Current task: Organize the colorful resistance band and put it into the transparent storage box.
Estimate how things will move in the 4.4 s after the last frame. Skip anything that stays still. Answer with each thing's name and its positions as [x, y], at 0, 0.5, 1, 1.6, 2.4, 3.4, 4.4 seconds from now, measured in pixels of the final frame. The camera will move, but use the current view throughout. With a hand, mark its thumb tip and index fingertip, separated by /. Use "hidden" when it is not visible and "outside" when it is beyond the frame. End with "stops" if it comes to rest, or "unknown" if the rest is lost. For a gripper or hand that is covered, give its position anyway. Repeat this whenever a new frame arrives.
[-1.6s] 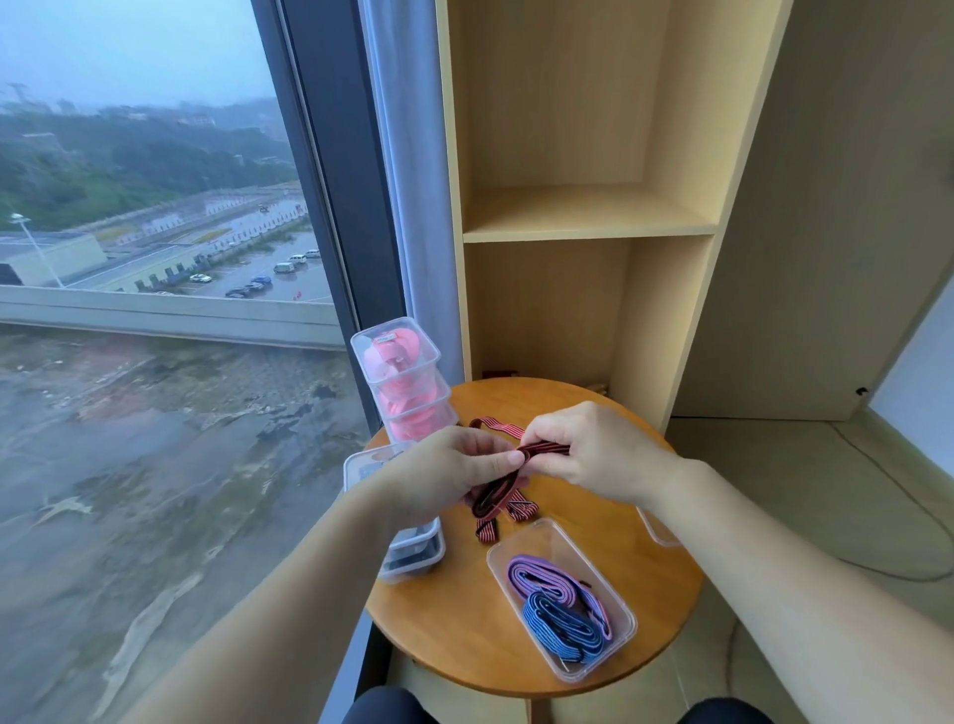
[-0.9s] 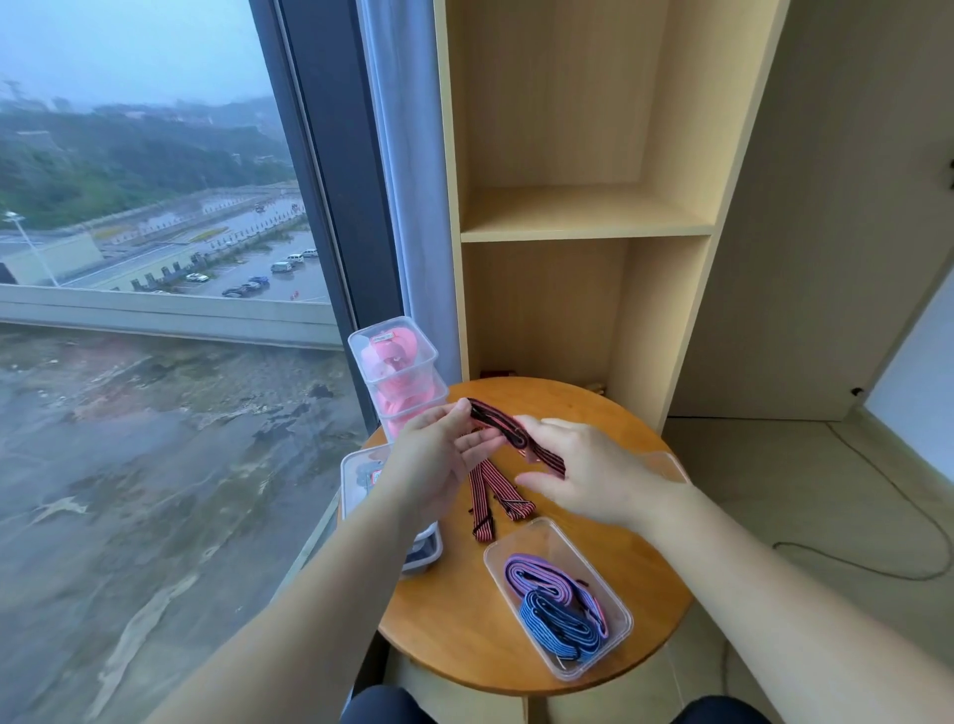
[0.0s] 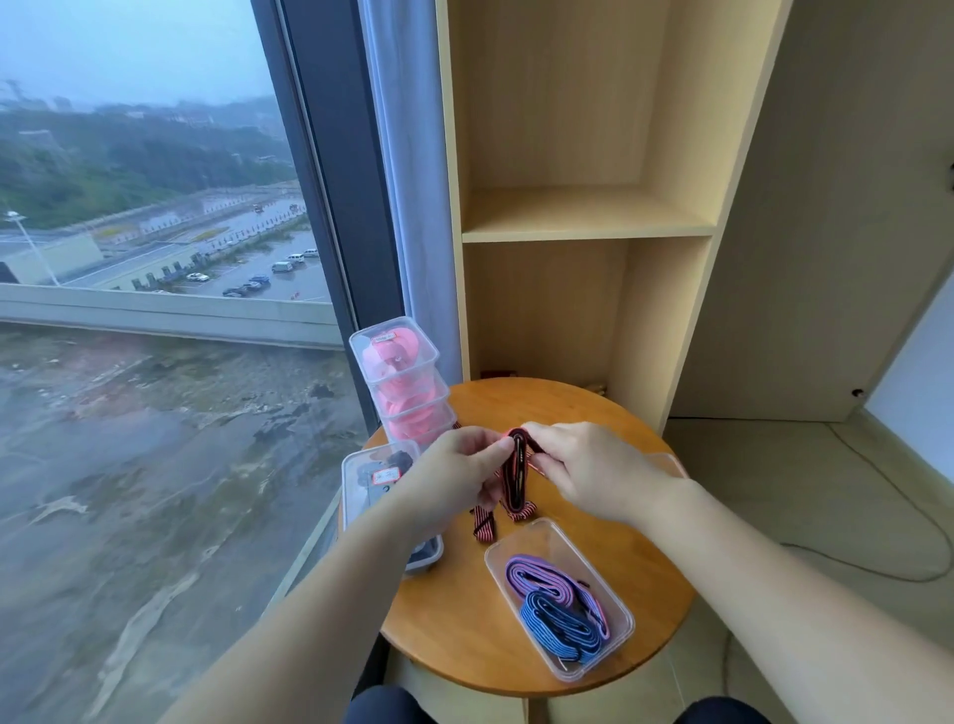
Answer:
red and black striped resistance band: [516, 466] [503, 440] [506, 464] [504, 442] [503, 451] [500, 444] [486, 437]
left hand: [511, 440]/[517, 458] [480, 419]/[493, 406] [508, 448]/[514, 455] [491, 417]/[504, 426] [494, 431]/[492, 444] [485, 408]/[499, 425] [482, 423]/[490, 429]
right hand: [529, 448]/[515, 434] [515, 462]/[513, 436] [527, 445]/[516, 425] [519, 455]/[497, 409] [528, 442]/[513, 420] [525, 433]/[500, 407] [507, 413]/[495, 392]

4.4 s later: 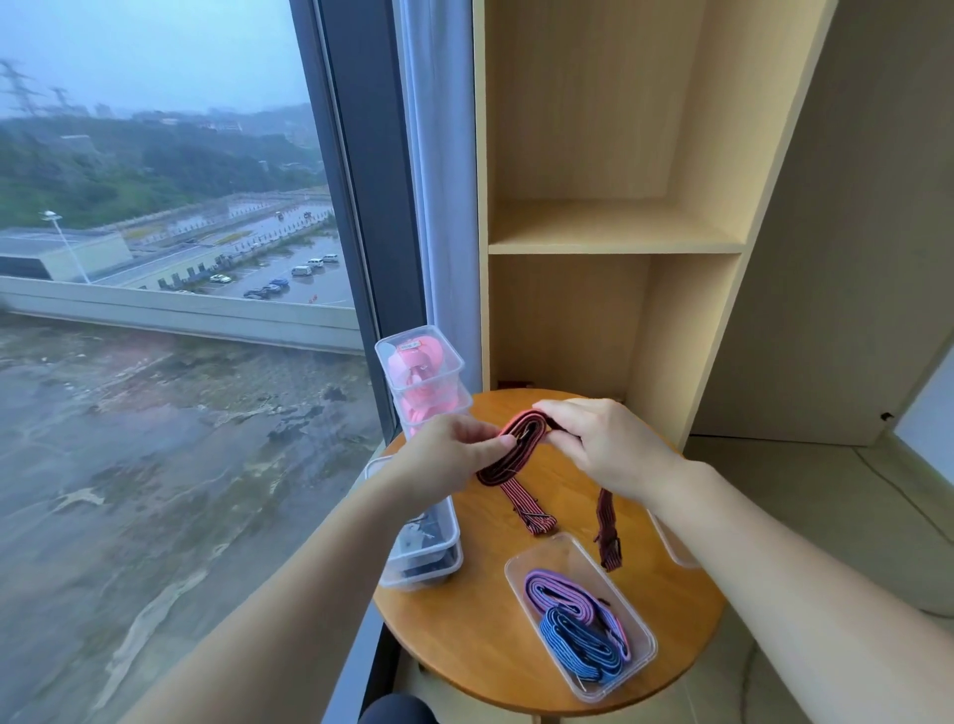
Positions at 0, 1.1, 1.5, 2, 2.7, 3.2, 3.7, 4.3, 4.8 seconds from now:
red and black striped resistance band: [514, 448] [544, 391] [540, 425] [547, 415] [549, 428] [561, 435] [573, 493] [558, 569] [561, 564]
left hand: [512, 434]/[518, 440] [531, 378]/[525, 378] [547, 421]/[536, 431] [539, 388]/[543, 411] [522, 412]/[522, 419] [549, 450]/[543, 449] [576, 548]/[561, 532] [534, 575]/[560, 552] [538, 593]/[548, 584]
right hand: [537, 425]/[525, 404] [551, 423]/[544, 362] [576, 415]/[554, 371] [571, 406]/[541, 376] [566, 434]/[554, 388] [592, 426]/[574, 371] [548, 509]/[582, 450] [565, 568]/[568, 557] [565, 563]/[573, 543]

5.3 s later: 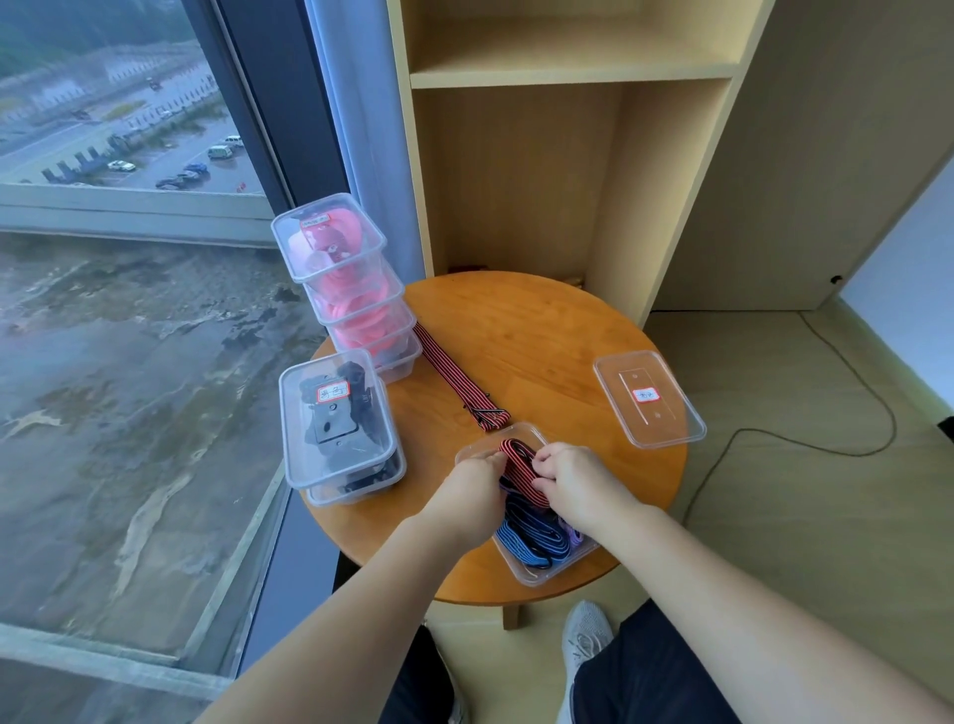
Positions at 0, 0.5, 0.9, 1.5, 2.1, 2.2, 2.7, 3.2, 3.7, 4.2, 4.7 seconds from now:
red and black striped resistance band: [455, 375] [455, 375] [455, 375] [449, 364] [504, 372] [518, 378] [576, 319] [534, 331] [508, 399] [484, 375] [474, 385]
left hand: [496, 483]/[510, 454] [489, 475]/[507, 455] [468, 447]/[477, 411] [459, 432]/[467, 404] [485, 420]/[492, 392] [504, 423]/[512, 394] [553, 330]/[563, 292] [503, 326]/[517, 320] [478, 364]/[524, 366] [468, 384]/[469, 371] [445, 349]/[440, 353]
right hand: [534, 474]/[532, 459] [536, 459]/[533, 445] [522, 409]/[522, 419] [474, 424]/[490, 395] [577, 439]/[580, 428] [596, 443]/[601, 432] [601, 330]/[583, 314] [538, 346]/[507, 328] [525, 373]/[469, 326] [491, 397]/[492, 376] [461, 446]/[457, 345]

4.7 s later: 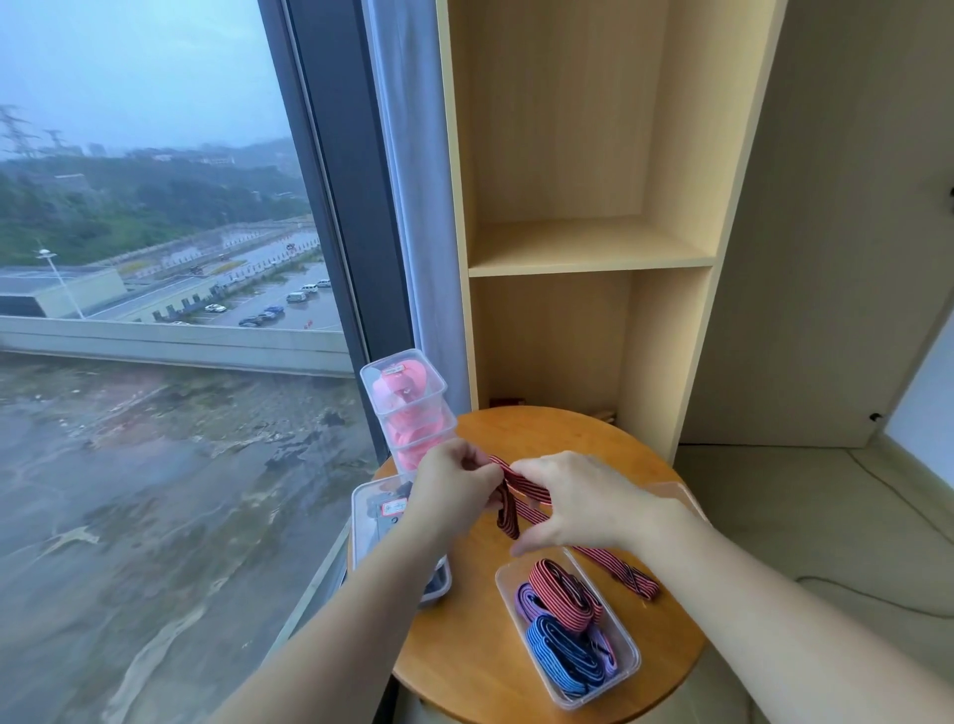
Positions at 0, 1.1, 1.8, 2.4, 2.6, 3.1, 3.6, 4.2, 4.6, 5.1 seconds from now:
red and black striped resistance band: [516, 499] [517, 495] [512, 462] [497, 447] [516, 467] [497, 498] [500, 456] [512, 450] [502, 471] [499, 453]
left hand: [493, 471]/[490, 473] [537, 473]/[540, 486] [502, 442]/[511, 422] [481, 437]/[487, 425] [497, 459]/[489, 481] [519, 455]/[524, 477] [477, 425]/[489, 437] [477, 423]/[488, 437] [514, 455]/[495, 466] [506, 416]/[516, 435]
right hand: [505, 548]/[502, 467] [525, 474]/[520, 479] [527, 462]/[534, 477] [517, 465]/[521, 472] [538, 448]/[531, 449] [512, 459]/[512, 463] [530, 464]/[521, 481] [526, 464]/[525, 453] [523, 460]/[515, 446] [517, 429]/[508, 430]

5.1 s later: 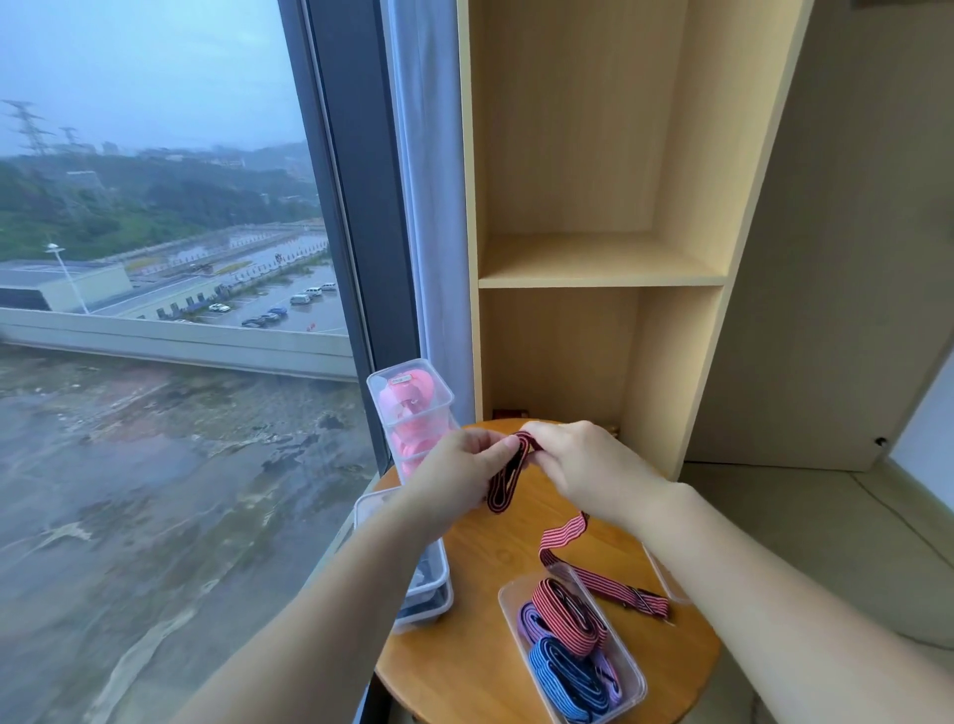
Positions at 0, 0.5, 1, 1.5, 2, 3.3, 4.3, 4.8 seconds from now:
red and black striped resistance band: [510, 470] [512, 440] [512, 457] [502, 485] [512, 446] [523, 445] [517, 412] [521, 403]
left hand: [517, 432]/[526, 452] [495, 411]/[500, 421] [486, 423]/[488, 442] [526, 451]/[520, 454] [497, 409]/[510, 426] [509, 420]/[511, 430] [502, 392]/[513, 408] [504, 394]/[500, 386]
right hand: [528, 446]/[519, 447] [541, 461]/[543, 479] [530, 468]/[533, 465] [524, 465]/[516, 443] [539, 452]/[546, 468] [536, 450]/[534, 427] [544, 435]/[510, 412] [533, 437]/[528, 423]

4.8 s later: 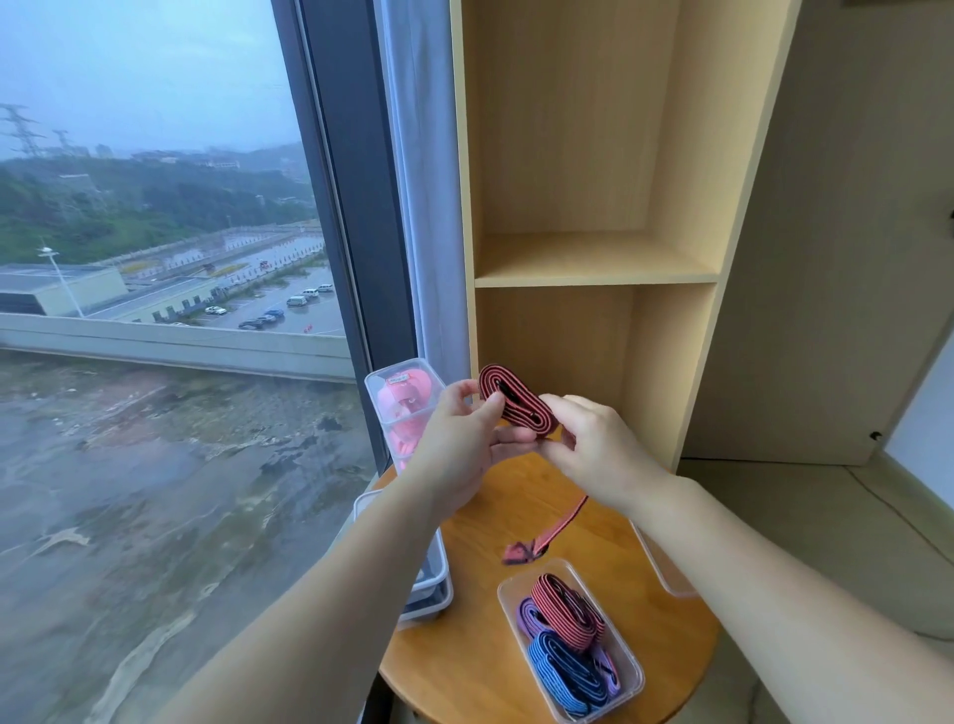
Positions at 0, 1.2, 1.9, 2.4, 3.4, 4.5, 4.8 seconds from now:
red and black striped resistance band: [517, 400] [530, 415] [537, 462] [537, 471] [563, 592] [565, 625] [563, 627]
left hand: [500, 392]/[496, 383] [516, 403]/[532, 417] [525, 430]/[518, 444] [524, 463]/[528, 474] [564, 595]/[544, 568] [550, 642]/[546, 598] [541, 617]/[550, 575]
right hand: [529, 433]/[525, 420] [551, 434]/[531, 406] [548, 473]/[535, 432] [562, 457]/[550, 447] [565, 622]/[557, 580] [572, 657]/[574, 626] [575, 620]/[568, 585]

